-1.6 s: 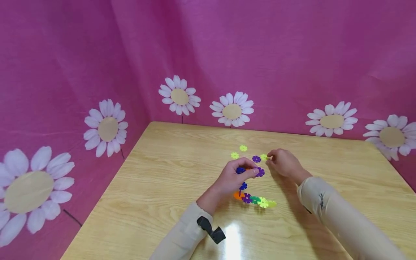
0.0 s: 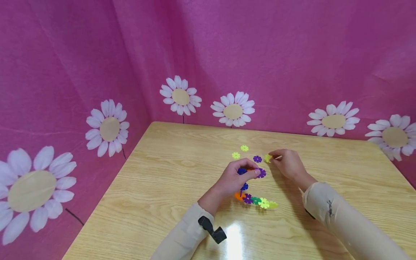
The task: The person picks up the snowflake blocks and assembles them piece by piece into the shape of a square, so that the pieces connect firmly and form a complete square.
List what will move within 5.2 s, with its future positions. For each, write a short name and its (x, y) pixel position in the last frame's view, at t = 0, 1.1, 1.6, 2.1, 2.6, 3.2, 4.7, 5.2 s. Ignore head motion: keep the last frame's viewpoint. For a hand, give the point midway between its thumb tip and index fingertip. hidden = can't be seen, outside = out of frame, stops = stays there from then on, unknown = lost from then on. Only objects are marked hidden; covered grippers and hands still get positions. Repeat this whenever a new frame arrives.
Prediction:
yellow snowflake block: (268, 158) (268, 167) (272, 170) (272, 174) (272, 173) (270, 176) stops
right hand: (270, 156) (271, 165) (274, 167) (275, 168) (275, 168) (273, 171) (271, 170) (275, 161)

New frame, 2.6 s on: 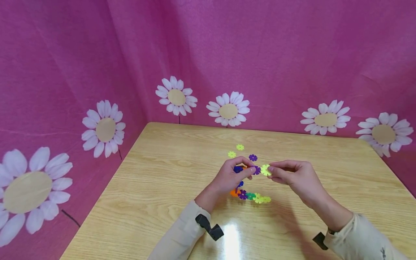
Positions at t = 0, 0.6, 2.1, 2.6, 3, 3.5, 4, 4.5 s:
right hand: (269, 165) (268, 169) (266, 168) (270, 159) (264, 158) (257, 157) (252, 158) (254, 157)

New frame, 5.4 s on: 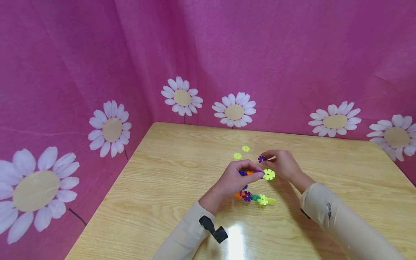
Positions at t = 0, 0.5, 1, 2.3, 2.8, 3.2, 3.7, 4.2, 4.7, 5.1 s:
multicolored snowflake block assembly: (248, 191) (249, 190) (249, 190) (249, 190) (249, 190) (249, 191) (251, 192) (252, 191) (255, 198) (257, 194)
yellow snowflake block: (269, 174) (269, 174) (269, 175) (269, 175) (269, 175) (268, 177) (268, 177) (269, 173) (264, 176) (257, 172)
purple snowflake block: (261, 159) (264, 161) (265, 164) (284, 173) (280, 176) (280, 177) (279, 177) (279, 172) (271, 171) (262, 164)
purple snowflake block: (260, 172) (260, 172) (260, 172) (260, 174) (260, 173) (259, 174) (259, 176) (259, 179) (258, 182) (255, 179)
right hand: (262, 158) (265, 161) (268, 163) (284, 172) (282, 174) (281, 176) (280, 176) (279, 170) (270, 166) (262, 161)

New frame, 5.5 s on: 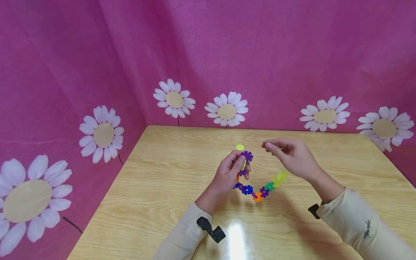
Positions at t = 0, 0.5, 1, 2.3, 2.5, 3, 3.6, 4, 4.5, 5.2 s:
purple snowflake block: (247, 157) (246, 157) (243, 158) (239, 156) (239, 156) (240, 155) (245, 158) (248, 160) (248, 162) (248, 165)
yellow snowflake block: (240, 147) (240, 147) (240, 147) (244, 145) (249, 147) (263, 148) (261, 164) (257, 162) (255, 165) (254, 169)
left hand: (248, 157) (247, 157) (244, 157) (239, 156) (239, 155) (241, 154) (245, 156) (247, 158) (247, 158) (249, 163)
right hand: (265, 146) (267, 160) (251, 154) (245, 146) (250, 146) (263, 148) (263, 161) (260, 160) (257, 162) (255, 165)

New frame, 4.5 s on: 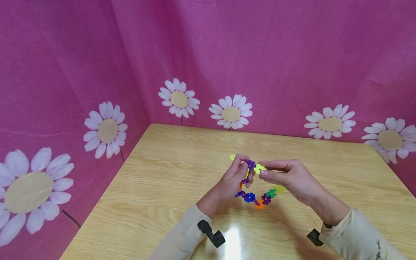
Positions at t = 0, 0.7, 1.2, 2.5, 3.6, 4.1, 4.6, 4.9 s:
multicolored snowflake block assembly: (252, 195) (252, 198) (249, 194) (238, 188) (237, 188) (238, 189) (239, 191) (240, 192)
purple snowflake block: (251, 165) (250, 169) (242, 167) (218, 160) (220, 160) (221, 161) (223, 163) (225, 163)
yellow snowflake block: (259, 169) (258, 173) (254, 170) (230, 162) (228, 162) (231, 164) (233, 166) (235, 168)
orange snowflake block: hidden hidden hidden (235, 176) (235, 174) (248, 169) (266, 164) (265, 163)
left hand: (250, 162) (252, 167) (251, 163) (230, 156) (230, 156) (233, 157) (235, 158) (237, 159)
right hand: (260, 166) (258, 169) (254, 164) (249, 171) (236, 172) (250, 166) (268, 162) (267, 161)

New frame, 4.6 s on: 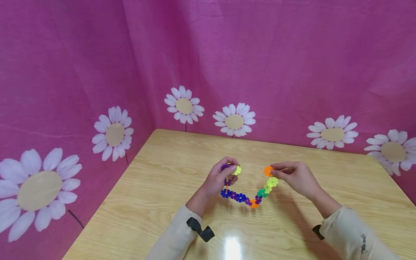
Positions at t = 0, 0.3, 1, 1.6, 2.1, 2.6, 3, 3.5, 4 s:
orange snowflake block: (268, 171) (268, 170) (250, 176) (248, 175) (247, 174) (244, 173) (245, 170) (242, 171) (239, 171)
right hand: (271, 169) (270, 168) (253, 174) (251, 173) (251, 173) (248, 171) (249, 169) (260, 156) (243, 163)

